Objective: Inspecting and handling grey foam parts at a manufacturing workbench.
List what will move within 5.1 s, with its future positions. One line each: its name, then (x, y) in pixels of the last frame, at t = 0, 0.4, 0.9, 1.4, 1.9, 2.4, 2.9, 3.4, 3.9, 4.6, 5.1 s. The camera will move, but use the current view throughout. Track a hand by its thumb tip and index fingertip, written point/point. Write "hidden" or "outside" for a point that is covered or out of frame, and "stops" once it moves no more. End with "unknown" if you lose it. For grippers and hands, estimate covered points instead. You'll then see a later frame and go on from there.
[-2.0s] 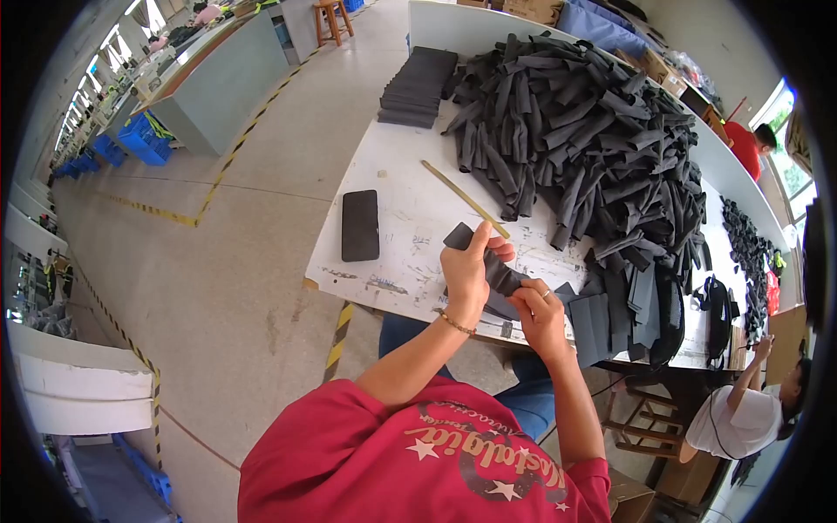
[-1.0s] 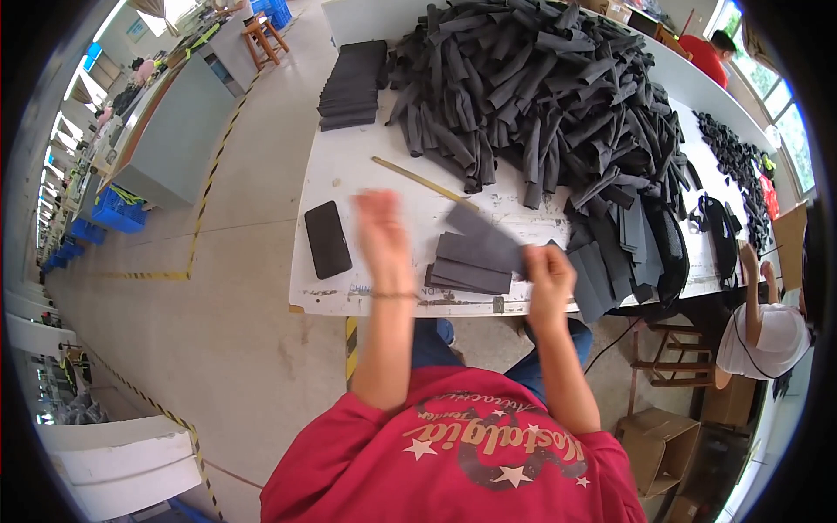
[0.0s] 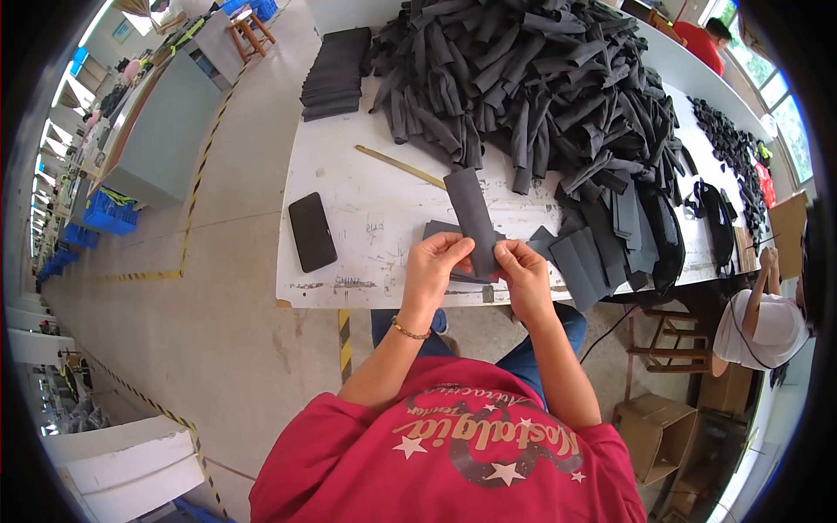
grey fabric sleeve: (473, 221) (489, 253) (474, 264) (469, 260) (475, 257) (481, 250) (484, 246) (473, 263) (454, 250) (486, 236) (486, 236)
left hand: (469, 239)/(470, 242) (485, 254)/(483, 258) (472, 236)/(476, 244) (470, 237)/(472, 245) (480, 269)/(479, 276) (475, 247)/(477, 254) (474, 266)/(480, 274) (461, 268)/(462, 264) (435, 233)/(432, 226) (432, 124)/(422, 134) (433, 161)/(437, 158)
right hand: (500, 246)/(491, 245) (506, 240)/(496, 240) (498, 251)/(492, 253) (495, 248)/(489, 249) (501, 242)/(493, 243) (507, 236)/(499, 236) (512, 230)/(504, 232) (510, 235)/(510, 233) (495, 248)/(501, 253) (554, 276)/(570, 261) (569, 261)/(567, 250)

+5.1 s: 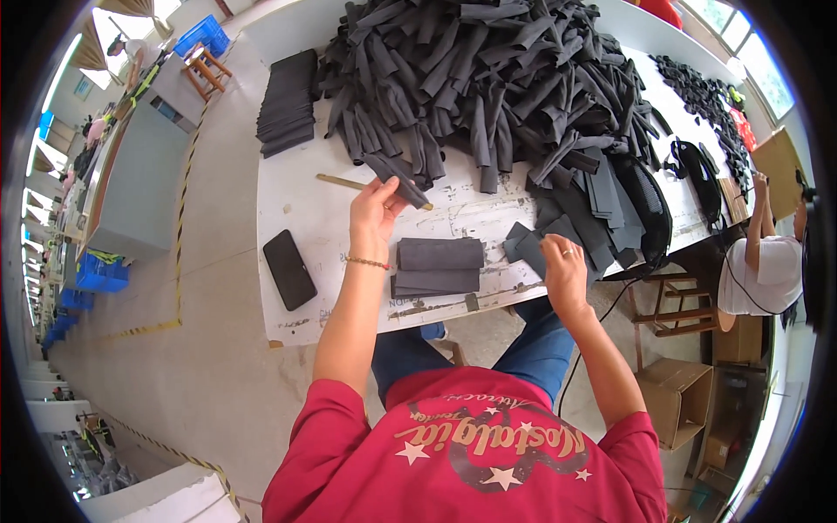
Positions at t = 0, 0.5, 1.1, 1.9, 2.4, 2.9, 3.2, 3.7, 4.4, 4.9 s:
grey fabric sleeve: (396, 180) (411, 210) (434, 220) (435, 221) (404, 225) (400, 231) (405, 238) (422, 234) stops
dark flat insert strip: (536, 255) (486, 259) (498, 246) (496, 248) (468, 261) (463, 269) (461, 272) hidden hidden hidden
left hand: (392, 178)/(396, 174) (411, 199)/(415, 199) (434, 208)/(438, 208) (425, 210)/(434, 204) (444, 223)/(452, 210) (429, 227)/(448, 224) (436, 238)/(456, 232) (421, 220)/(444, 212) stops
right hand: (548, 254)/(544, 243) (483, 278)/(493, 254) (496, 255)/(493, 239) (505, 264)/(491, 244) (456, 268)/(462, 239) (472, 285)/(473, 271) (469, 280)/(470, 268) (475, 278)/(477, 271) (466, 269)/(466, 262) (464, 269)/(465, 259)

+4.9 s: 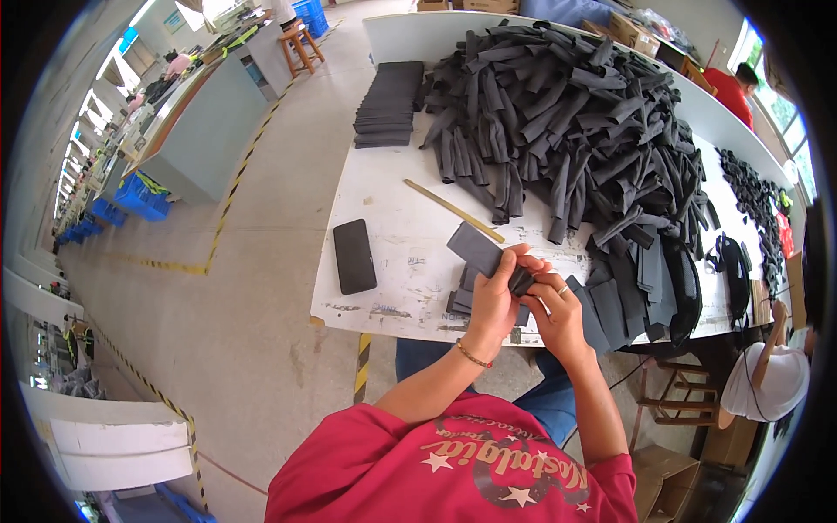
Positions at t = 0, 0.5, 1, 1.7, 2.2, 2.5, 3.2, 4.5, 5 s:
grey fabric sleeve: (488, 258) (496, 259) (493, 276) (525, 251) (523, 261) (497, 284) stops
grey fabric sleeve: hidden hidden hidden hidden hidden hidden (492, 190) (498, 237) (506, 254)
dark flat insert strip: hidden hidden hidden hidden hidden hidden (578, 306) (590, 294) (537, 284)
left hand: (507, 251)/(525, 248) (505, 247)/(527, 233) (454, 240)/(462, 231) (511, 281)/(515, 286) (480, 261)/(488, 264) (442, 233)/(444, 233) (492, 176)/(489, 180) (500, 240)/(500, 228) (515, 259)/(523, 252)
right hand: (526, 300)/(531, 291) (534, 279)/(529, 282) (514, 302)/(517, 287) (538, 285)/(531, 280) (544, 284)/(536, 282) (529, 295)/(532, 281) (571, 330)/(575, 319) (598, 323)/(606, 301) (532, 313)/(550, 310)

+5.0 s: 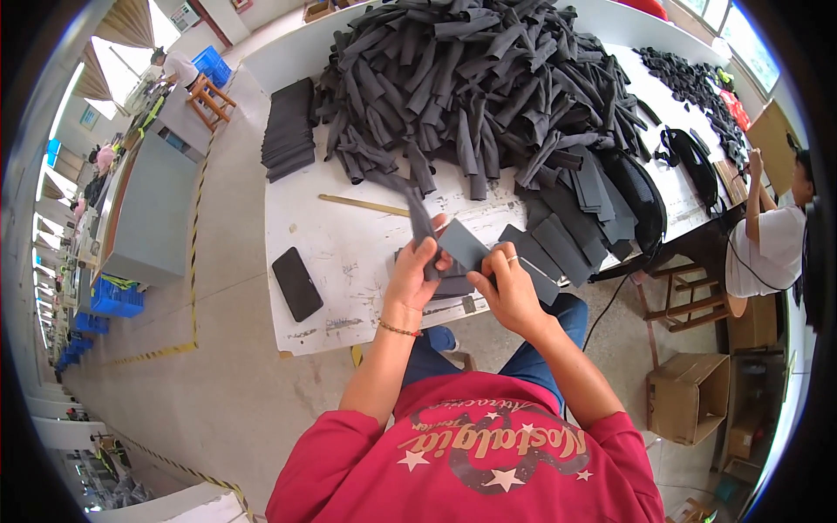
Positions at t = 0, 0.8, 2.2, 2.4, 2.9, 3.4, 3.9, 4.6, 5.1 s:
grey fabric sleeve: (422, 231) (393, 229) (379, 247) (361, 244) (374, 256) (371, 255) (364, 255) (400, 254) (417, 261)
dark flat insert strip: (468, 248) (479, 261) (462, 267) (461, 265) (474, 258) hidden hidden hidden hidden
left hand: (430, 233)/(442, 223) (407, 225)/(410, 215) (440, 234)/(453, 231) (420, 228)/(433, 226) (396, 220)/(410, 204) (417, 227)/(433, 212) (414, 228)/(430, 214) (392, 228)/(407, 209) (388, 236)/(400, 232)
right hand: (471, 279)/(489, 270) (476, 283)/(478, 250) (453, 276)/(461, 252) (463, 289)/(471, 277) (481, 279)/(484, 273) (466, 268)/(470, 263) (462, 267)/(464, 260) (470, 249)/(474, 248) (465, 268)/(472, 258)

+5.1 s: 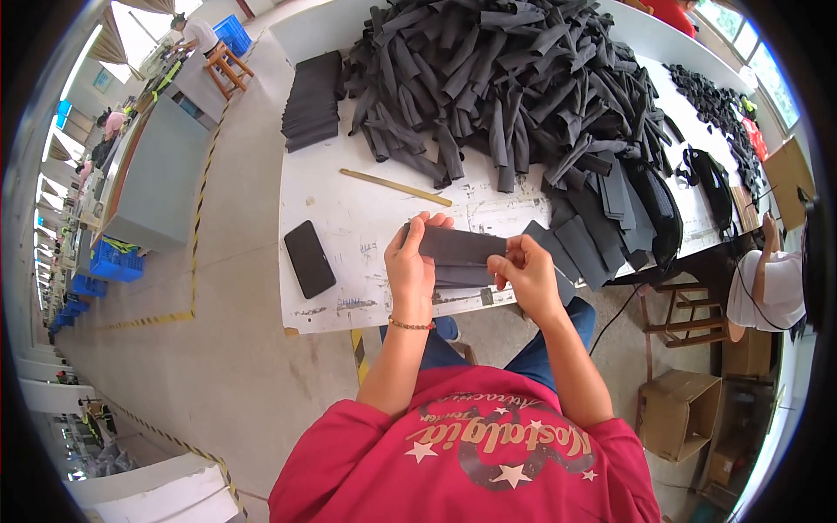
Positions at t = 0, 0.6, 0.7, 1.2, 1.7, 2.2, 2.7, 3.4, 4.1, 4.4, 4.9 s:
grey fabric sleeve: (416, 163) (416, 163) (423, 165) (405, 172) (424, 192) (454, 206) (454, 208) (445, 208) (432, 223) (437, 233) (434, 231)
dark flat insert strip: hidden (540, 254) (540, 254) (545, 238) (497, 249) (505, 242) (511, 234) (507, 238) (491, 247) (497, 256) hidden
brass-colored ruler: (395, 186) (395, 186) (395, 186) (412, 175) (406, 175) stops
left hand: (416, 219)/(428, 216) (407, 162)/(408, 176) (419, 162)/(414, 179) (397, 178)/(408, 183) (420, 194)/(432, 194) (451, 204)/(455, 202) (457, 208)/(457, 203) (470, 217)/(447, 192) (465, 220)/(486, 221) (450, 213)/(469, 210) (448, 217)/(468, 211)
right hand: (491, 259)/(498, 251) (527, 270)/(542, 257) (537, 282)/(549, 267) (554, 250)/(549, 230) (494, 267)/(505, 244) (508, 254)/(510, 238) (514, 244)/(517, 228) (494, 249)/(505, 218) (492, 274)/(495, 258) (500, 276)/(504, 264) (493, 263)/(496, 258)

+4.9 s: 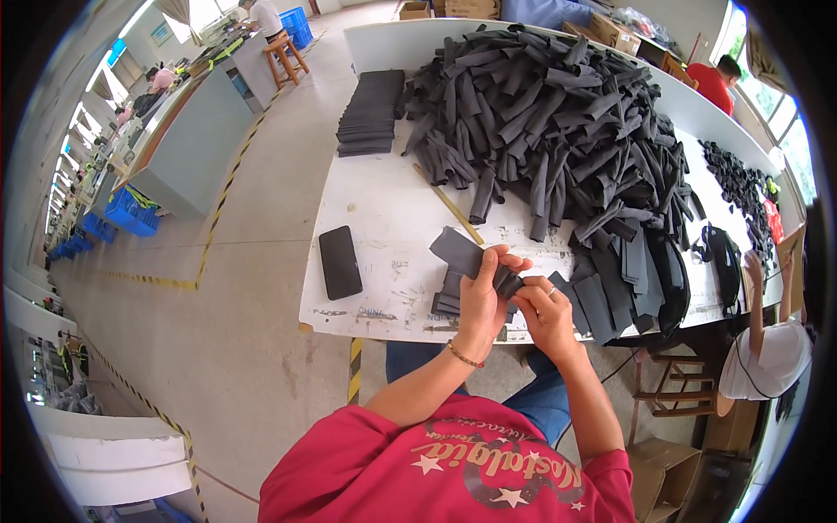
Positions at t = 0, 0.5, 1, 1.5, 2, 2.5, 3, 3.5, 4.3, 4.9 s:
grey fabric sleeve: (475, 260) (470, 260) (464, 256) (481, 272) (480, 285) (481, 285) (486, 284) (481, 278) stops
left hand: (487, 251)/(504, 249) (481, 252)/(499, 251) (474, 245)/(494, 242) (446, 241)/(459, 237) (452, 254)/(453, 259) (458, 278)/(449, 260) (470, 296)/(483, 266) (463, 291)/(457, 269) (461, 193)/(451, 197) (473, 204)/(473, 210)
right hand: (517, 301)/(521, 296) (509, 298)/(512, 293) (499, 284)/(504, 288) (523, 288)/(528, 283) (517, 289)/(515, 291) (513, 287)/(522, 285) (514, 283)/(522, 274) (505, 291)/(516, 275) (587, 302)/(590, 299) (582, 314)/(583, 309)

